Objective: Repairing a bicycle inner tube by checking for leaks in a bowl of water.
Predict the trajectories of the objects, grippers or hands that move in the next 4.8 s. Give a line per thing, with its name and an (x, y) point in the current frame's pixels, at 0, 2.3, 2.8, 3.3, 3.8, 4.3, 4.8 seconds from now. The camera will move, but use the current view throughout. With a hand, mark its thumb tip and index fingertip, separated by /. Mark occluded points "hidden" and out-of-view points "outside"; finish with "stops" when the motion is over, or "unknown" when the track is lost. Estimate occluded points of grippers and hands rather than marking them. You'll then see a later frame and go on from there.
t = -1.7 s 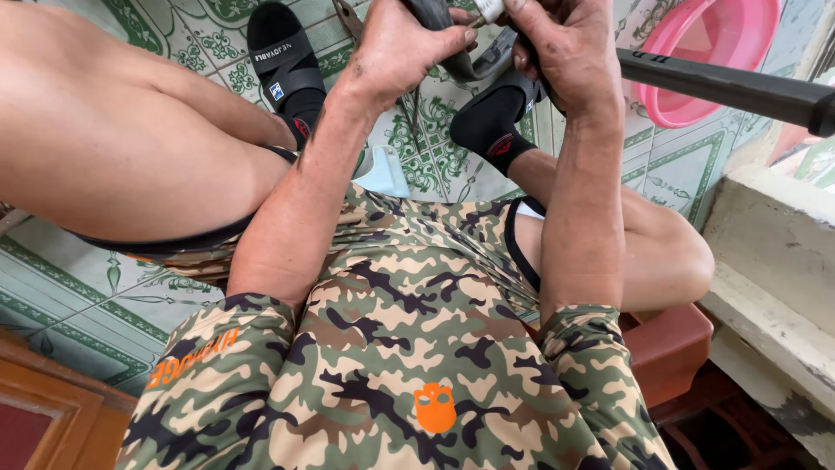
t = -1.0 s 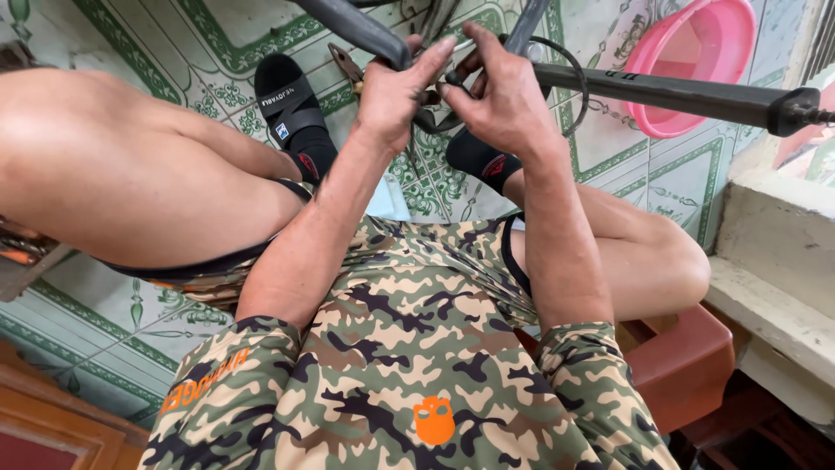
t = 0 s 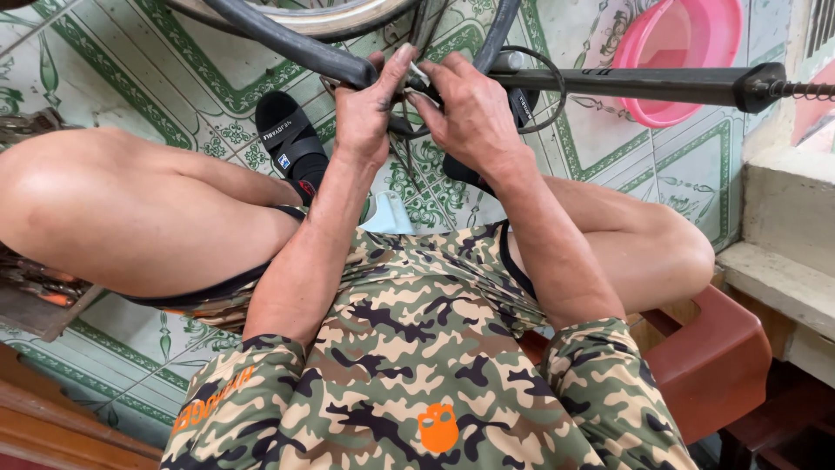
gray floor pump with hose: (646, 84) (648, 165) (745, 208) outside (761, 11) outside (803, 20)
right hand: (416, 98)/(426, 66) (663, 278)/(666, 270) unknown

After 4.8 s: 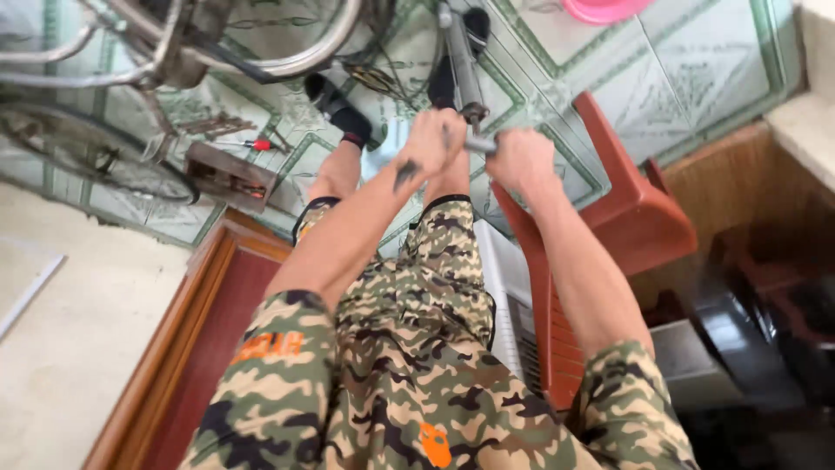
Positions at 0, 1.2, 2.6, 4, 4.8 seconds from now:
gray floor pump with hose: (463, 72) (469, 73) (445, 89) (453, 83) (475, 68)
left hand: (455, 137)/(457, 135) (467, 160)/(457, 150) (461, 201)/(460, 195) (472, 203)/(468, 197) (475, 160)/(473, 159)
right hand: (501, 151)/(506, 149) (495, 171)/(500, 167) (506, 216)/(508, 209) (505, 226)/(511, 218) (518, 184)/(521, 178)

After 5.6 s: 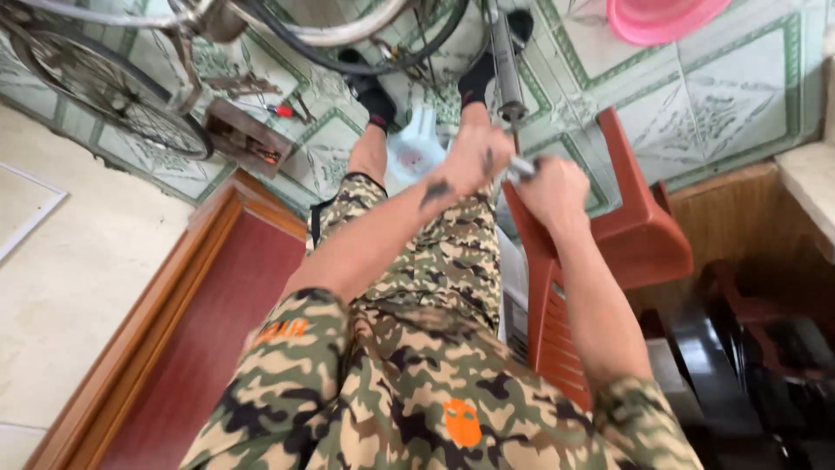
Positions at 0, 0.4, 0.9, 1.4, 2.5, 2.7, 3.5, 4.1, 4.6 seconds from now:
black bicycle inner tube: (378, 70) (378, 70) (378, 70) (378, 70) (308, 70) (323, 100) (360, 120) (340, 109) (345, 108)
gray floor pump with hose: (505, 72) (497, 68) (503, 56) (495, 50) (484, 88) stops
left hand: (501, 159)/(500, 158) (503, 142)/(494, 147) (497, 134)/(489, 133) (486, 126)/(498, 96) (374, 85)/(379, 72) (380, 93)/(389, 82) (370, 85)/(372, 69) (376, 79)/(381, 66) (383, 83)/(387, 68)
right hand: (526, 179)/(534, 173) (526, 156)/(533, 153) (515, 144)/(523, 142) (531, 148)/(544, 143) (366, 67)/(366, 51) (369, 83)/(366, 61) (359, 84)/(358, 69) (356, 73)/(358, 69) (364, 77)/(370, 64)

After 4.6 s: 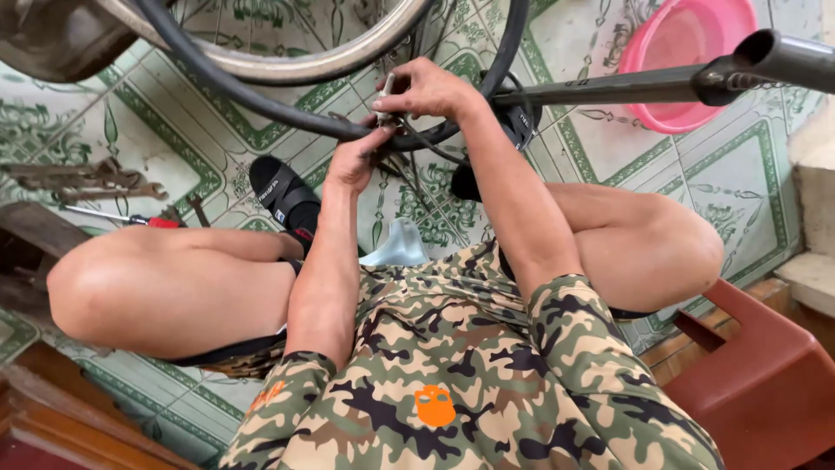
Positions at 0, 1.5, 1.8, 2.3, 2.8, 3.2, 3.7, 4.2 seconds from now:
black bicycle inner tube: (350, 132) (358, 107) (368, 103) (402, 109) (413, 112) (423, 104) (426, 100) (419, 105)
gray floor pump with hose: (633, 87) (683, 113) (717, 52) (741, 5) outside outside outside outside
left hand: (386, 129)/(387, 114) (390, 76)/(399, 79) (394, 75)/(400, 79) (378, 86)/(383, 88) (368, 96)/(369, 104) (366, 95)/(375, 99) stops
right hand: (373, 100)/(378, 91) (636, 116)/(671, 95) (674, 48)/(674, 59) unknown

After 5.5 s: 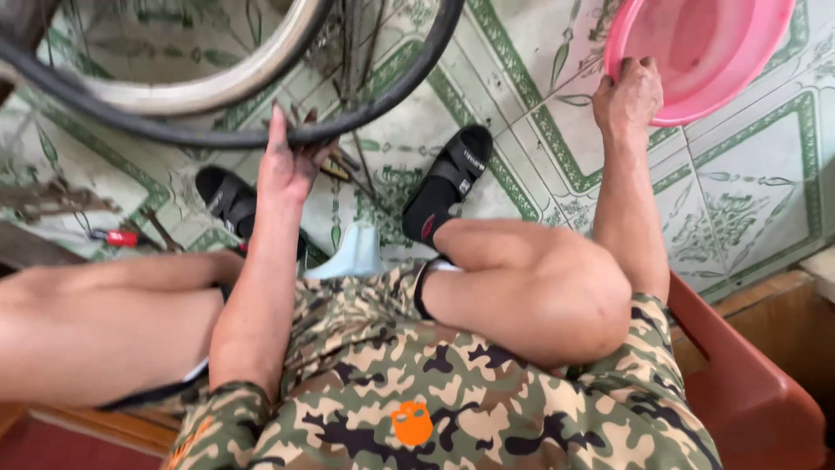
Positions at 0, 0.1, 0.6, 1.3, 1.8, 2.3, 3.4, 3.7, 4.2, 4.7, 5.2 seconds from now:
black bicycle inner tube: (307, 133) (306, 135) (307, 130) (299, 135) (314, 128) (325, 130) (337, 146) (345, 152) (337, 111) (350, 102) (349, 97)
pink plastic basin: (698, 46) (684, 50) (557, 59) (426, 71) (371, 79) (338, 80) (346, 84) stops
left hand: (274, 113)/(292, 115) (275, 111)/(295, 115) (268, 108)/(298, 125) (256, 118)/(287, 125) (254, 112)/(292, 111) (271, 117)/(311, 120) (280, 127)/(300, 136) (288, 136)/(298, 148) (306, 119)/(308, 114) (321, 117)/(318, 113) (319, 116)/(317, 112)
right hand: (607, 81)/(617, 70) (596, 89)/(605, 79) (487, 118)/(491, 108) (377, 148)/(377, 127) (328, 148)/(312, 132) (304, 170)/(295, 154) (504, 130)/(502, 88) (405, 154)/(393, 130) (380, 103)/(382, 98) (377, 100)/(381, 91) (377, 97)/(378, 88)

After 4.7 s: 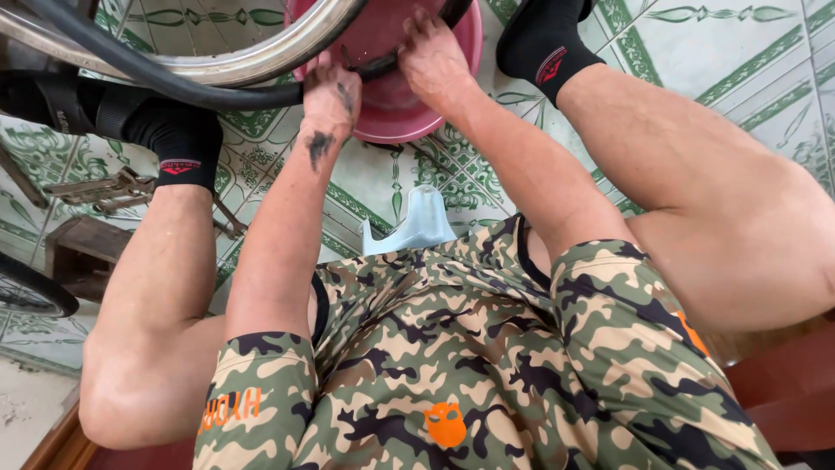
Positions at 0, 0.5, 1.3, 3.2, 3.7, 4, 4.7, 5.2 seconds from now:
black bicycle inner tube: (376, 68) (374, 63) (366, 76) (370, 118) (350, 106) (360, 101) (371, 79) (373, 78)
left hand: (345, 92)/(341, 86) (344, 92)/(339, 86) (335, 95)/(335, 76) (207, 85)/(221, 90) (303, 131)/(294, 123) (331, 130)/(337, 129) (353, 117)/(353, 122) (355, 113)/(353, 111)

